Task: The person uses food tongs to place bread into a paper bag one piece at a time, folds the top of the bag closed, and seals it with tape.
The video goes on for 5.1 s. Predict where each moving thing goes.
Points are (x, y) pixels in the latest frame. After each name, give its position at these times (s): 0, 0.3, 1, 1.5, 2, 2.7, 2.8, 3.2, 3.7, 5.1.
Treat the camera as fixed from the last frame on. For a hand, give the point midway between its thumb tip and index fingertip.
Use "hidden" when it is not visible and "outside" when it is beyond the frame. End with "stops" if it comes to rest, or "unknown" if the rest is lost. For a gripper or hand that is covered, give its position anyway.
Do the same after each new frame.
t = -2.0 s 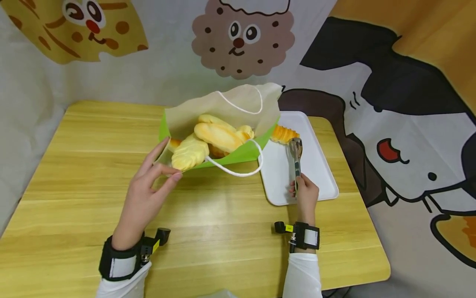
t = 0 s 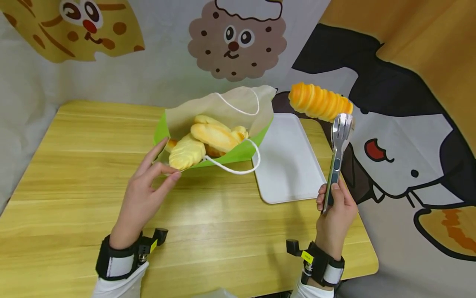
metal food tongs: (337, 157) (333, 155) (298, 153) (294, 153) (292, 153) (287, 134) (283, 134) (274, 137) (269, 138) (305, 163)
orange ridged spiral bread: (320, 102) (310, 98) (263, 111) (259, 111) (256, 113) (247, 93) (244, 96) (232, 108) (220, 112) (230, 121)
right hand: (339, 178) (334, 180) (307, 180) (302, 181) (301, 180) (297, 162) (295, 161) (291, 161) (288, 161) (312, 187)

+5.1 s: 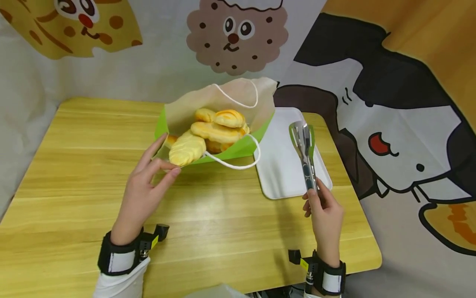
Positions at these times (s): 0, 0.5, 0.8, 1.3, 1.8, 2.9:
green paper bag: (216, 127) (217, 126) (216, 125) (215, 124) (213, 121) (211, 114)
metal food tongs: (306, 159) (264, 189) (252, 191) (243, 188) (242, 185) (238, 184)
left hand: (178, 172) (178, 172) (178, 172) (175, 164) (170, 141) (164, 103)
right hand: (314, 183) (277, 207) (266, 208) (257, 202) (254, 199) (250, 200)

